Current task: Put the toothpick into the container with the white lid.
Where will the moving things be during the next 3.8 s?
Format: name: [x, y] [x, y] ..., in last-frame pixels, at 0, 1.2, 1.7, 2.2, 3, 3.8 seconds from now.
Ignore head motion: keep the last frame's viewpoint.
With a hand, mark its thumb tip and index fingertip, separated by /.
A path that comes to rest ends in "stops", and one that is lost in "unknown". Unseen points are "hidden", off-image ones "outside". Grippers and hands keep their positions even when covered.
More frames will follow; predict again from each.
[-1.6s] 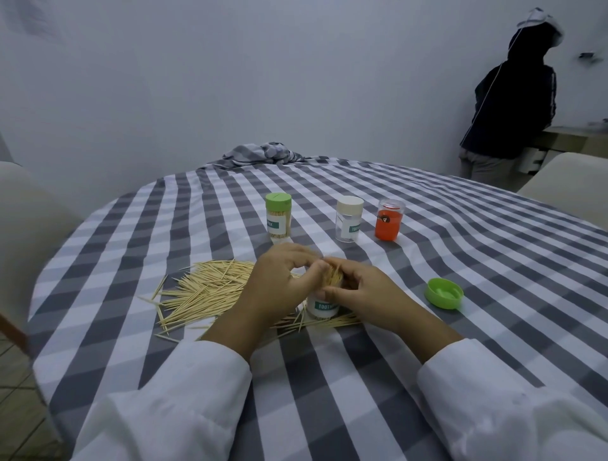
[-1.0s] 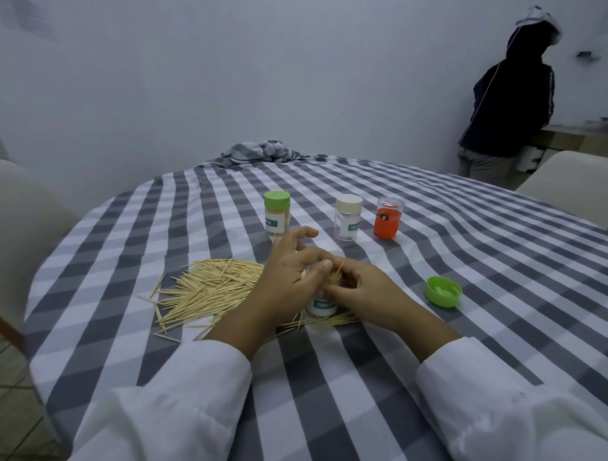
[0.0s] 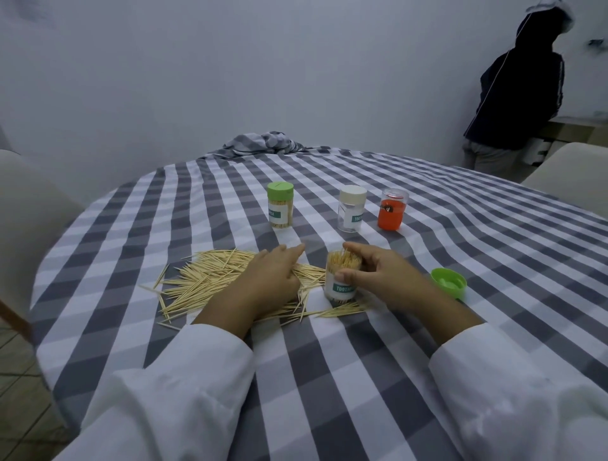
clear toothpick container with green label: [340, 280] [331, 282] [325, 285] stops
bunch of toothpicks: hidden [273, 229] [305, 240] [326, 255] [329, 260] hidden
left hand: [294, 274]/[305, 240] [274, 212]/[286, 218] [302, 219]/[321, 221] [320, 229]/[328, 228] [331, 236]/[309, 229] [326, 280]/[308, 226]
right hand: [334, 273]/[340, 237] [321, 274]/[330, 238] [314, 277]/[322, 240] [313, 277]/[318, 242] [314, 276]/[325, 234] [317, 245]/[304, 239]

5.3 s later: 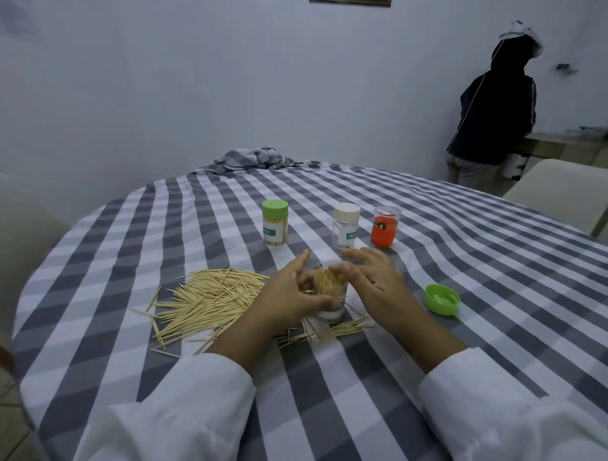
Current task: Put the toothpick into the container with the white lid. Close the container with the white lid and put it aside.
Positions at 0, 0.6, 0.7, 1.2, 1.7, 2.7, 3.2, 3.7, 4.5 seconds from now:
green lid: [441, 299] [441, 299] [441, 299] [438, 300] [388, 271] [335, 271] stops
left hand: [339, 307]/[307, 246] [340, 307]/[311, 249] [340, 307]/[316, 253] [344, 301]/[328, 261] [344, 303]/[329, 259] [340, 305]/[324, 253] stops
right hand: [341, 256]/[332, 256] [336, 259]/[327, 266] [345, 253]/[331, 264] [433, 312]/[420, 279] [376, 273]/[377, 252] [323, 273]/[335, 240] [319, 275]/[336, 248] [324, 277]/[333, 246] [326, 275]/[331, 245]

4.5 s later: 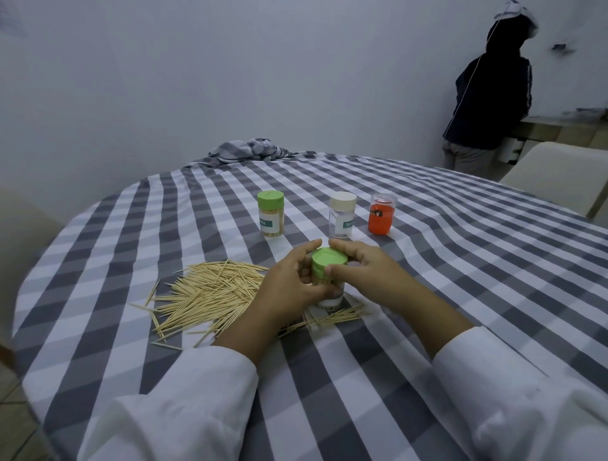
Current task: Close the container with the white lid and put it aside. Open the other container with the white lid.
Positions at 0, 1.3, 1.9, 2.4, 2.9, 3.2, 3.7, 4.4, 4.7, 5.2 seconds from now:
clear toothpick container with green label: [330, 290] [311, 241] [305, 219] stops
green lid: [329, 261] [310, 215] [304, 201] stops
clear container with white label: [341, 221] [341, 221] [337, 220] [339, 234] [328, 279] [328, 285] [332, 288] [332, 289] [331, 287] [330, 281]
white lid: [342, 200] [342, 200] [339, 199] [341, 210] [333, 259] [328, 259] [332, 259] [333, 259] [331, 260] [360, 247]
left hand: [339, 292]/[321, 241] [325, 235]/[299, 201] [315, 212]/[287, 185] [318, 232]/[293, 193] [334, 284]/[320, 236] [336, 288]/[319, 237] [345, 288]/[323, 239] [346, 291]/[326, 239] [343, 293]/[326, 243] [347, 292]/[327, 247]
right hand: [324, 264]/[328, 234] [350, 230]/[354, 212] [327, 215]/[345, 199] [328, 227]/[343, 208] [311, 269]/[335, 242] [307, 271]/[329, 243] [309, 273]/[335, 243] [311, 268]/[331, 234] [315, 269]/[330, 224] [350, 251]/[363, 209]

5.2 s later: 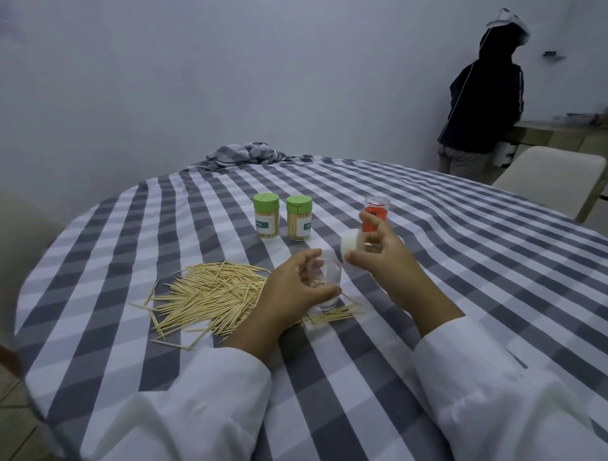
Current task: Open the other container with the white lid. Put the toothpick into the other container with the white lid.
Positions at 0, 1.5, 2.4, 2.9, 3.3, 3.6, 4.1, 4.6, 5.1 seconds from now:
clear container with white label: [324, 280] [366, 279] [365, 278] [366, 279] [357, 281] [353, 286] [355, 285] [352, 286] [328, 290]
white lid: [352, 247] hidden hidden hidden hidden hidden hidden hidden [407, 285]
left hand: [340, 290]/[321, 247] [344, 297]/[346, 294] [319, 288]/[313, 278] [341, 295]/[340, 282] [306, 291]/[308, 290] [307, 287]/[306, 281] [317, 288]/[309, 290] [333, 288]/[322, 294] [287, 291]/[270, 300]
right hand: [343, 251]/[356, 211] [359, 277]/[367, 248] [357, 281]/[361, 250] [360, 283]/[363, 252] [350, 285]/[353, 254] [350, 290]/[348, 259] [351, 289]/[351, 257] [349, 291]/[349, 257] [320, 288]/[324, 253]

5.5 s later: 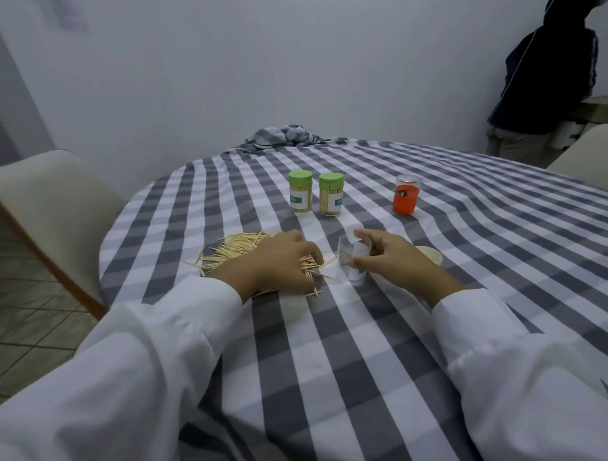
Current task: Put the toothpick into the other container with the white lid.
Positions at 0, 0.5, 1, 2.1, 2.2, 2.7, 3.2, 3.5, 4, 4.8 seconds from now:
bunch of toothpicks: hidden hidden [314, 251] [338, 244] [328, 270] hidden hidden hidden hidden hidden
bunch of toothpicks: hidden hidden hidden hidden hidden hidden [324, 264] [323, 261] [320, 200] [356, 253]
left hand: [321, 281]/[323, 261] [307, 268]/[310, 232] [302, 244]/[317, 232] [341, 217]/[347, 210] [340, 215]/[346, 211] [342, 272]/[325, 243] [305, 261]/[322, 250] [306, 257]/[320, 253] [323, 198]/[328, 186] [346, 203]/[354, 204]

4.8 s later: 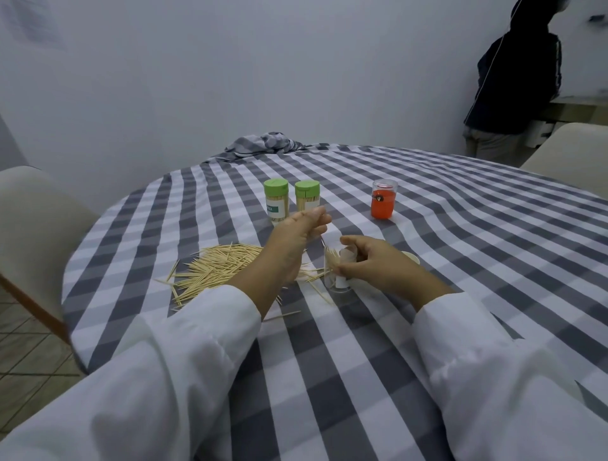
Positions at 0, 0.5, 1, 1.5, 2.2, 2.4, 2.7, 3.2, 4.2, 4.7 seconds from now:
clear container with white label: [339, 268] [350, 264] [342, 266] [339, 266] [336, 268] [335, 268] [324, 267] [319, 268] [320, 268] [330, 267]
bunch of toothpicks: [333, 262] [343, 258] [336, 259] [332, 259] [329, 259] [328, 260] [318, 259] [312, 258] hidden hidden
bunch of toothpicks: hidden hidden hidden hidden [285, 263] [285, 262] [279, 231] [292, 209] [314, 256] [323, 254]
left hand: [319, 212]/[328, 212] [336, 263]/[334, 268] [298, 271]/[307, 271] [305, 278]/[297, 276] [270, 268]/[287, 255] [268, 264]/[289, 252] [280, 236]/[284, 223] [290, 204]/[295, 196] [297, 226]/[303, 225] [290, 264]/[287, 255]
right hand: [330, 263]/[337, 234] [342, 262]/[349, 229] [333, 259]/[341, 231] [330, 261]/[338, 231] [325, 262]/[334, 233] [325, 262]/[333, 233] [314, 263]/[325, 231] [308, 263]/[321, 230] [310, 265]/[322, 231] [320, 263]/[331, 229]

